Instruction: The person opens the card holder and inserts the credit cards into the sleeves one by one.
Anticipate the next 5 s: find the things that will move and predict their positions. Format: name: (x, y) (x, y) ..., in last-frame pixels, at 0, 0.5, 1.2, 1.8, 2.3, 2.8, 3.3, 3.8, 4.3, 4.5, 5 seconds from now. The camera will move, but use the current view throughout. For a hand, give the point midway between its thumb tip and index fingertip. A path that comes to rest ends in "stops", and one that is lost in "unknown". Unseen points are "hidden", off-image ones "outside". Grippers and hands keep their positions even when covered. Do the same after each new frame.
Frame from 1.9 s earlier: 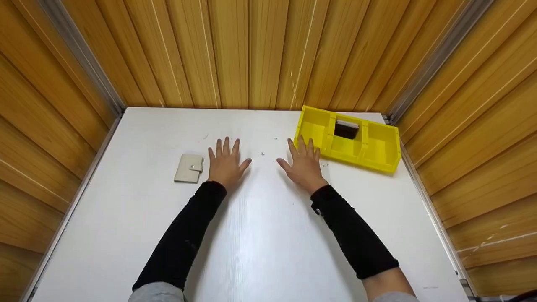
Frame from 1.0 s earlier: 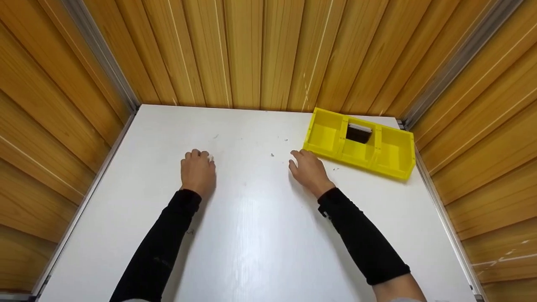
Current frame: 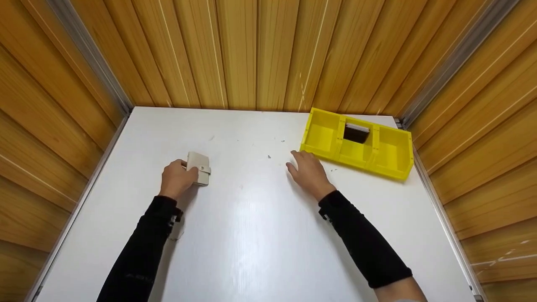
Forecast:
beige card holder: (198, 169) (218, 167) (257, 166) (269, 169) (269, 169) (268, 171) (267, 170) (269, 172) stops
left hand: (196, 171) (217, 169) (258, 169) (269, 177) (270, 178) (268, 177) stops
right hand: (294, 161) (280, 172) (269, 175) (279, 179) (282, 179) (280, 177) (284, 175) stops

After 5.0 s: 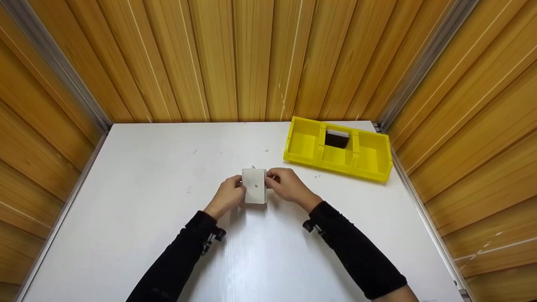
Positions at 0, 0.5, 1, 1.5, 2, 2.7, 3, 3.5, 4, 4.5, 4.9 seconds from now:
beige card holder: (254, 186) (255, 187) (257, 190) (260, 191) (261, 193) (260, 197) stops
left hand: (250, 186) (252, 187) (255, 190) (248, 185) (245, 187) (246, 195) (245, 197) (242, 197) (238, 198) stops
right hand: (269, 183) (267, 185) (268, 187) (273, 186) (276, 186) (275, 186) (275, 185) (276, 187) (281, 189) (282, 190) (278, 188)

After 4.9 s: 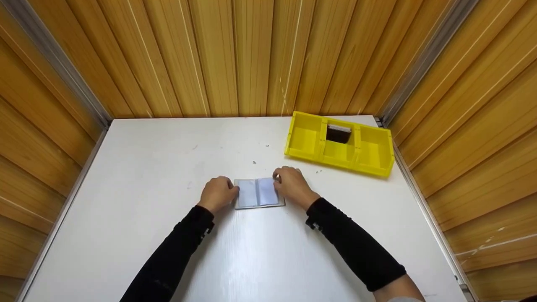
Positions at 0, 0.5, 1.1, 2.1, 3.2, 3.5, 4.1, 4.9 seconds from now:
right hand: (279, 183) (277, 180) (276, 182) (276, 182) (272, 182) (271, 180) (266, 180) (265, 184)

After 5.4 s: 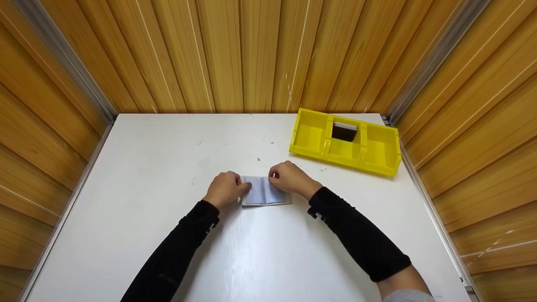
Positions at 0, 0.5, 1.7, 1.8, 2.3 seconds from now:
right hand: (274, 183) (281, 188) (287, 187) (288, 184) (313, 160)

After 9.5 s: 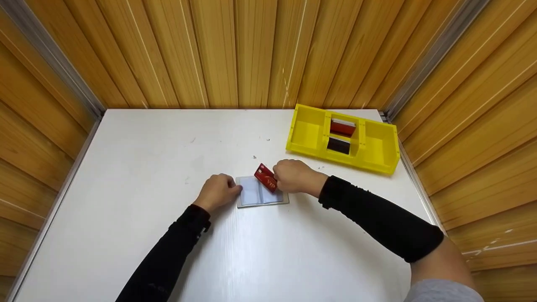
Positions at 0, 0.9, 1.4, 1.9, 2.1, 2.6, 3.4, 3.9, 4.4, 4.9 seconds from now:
red credit card: (266, 178) (268, 185) (266, 186) (263, 186) (262, 187) (258, 187) (255, 188) (252, 189) stops
right hand: (286, 182) (286, 190) (284, 191) (283, 192) (282, 191) (278, 192) (273, 193) (270, 195) stops

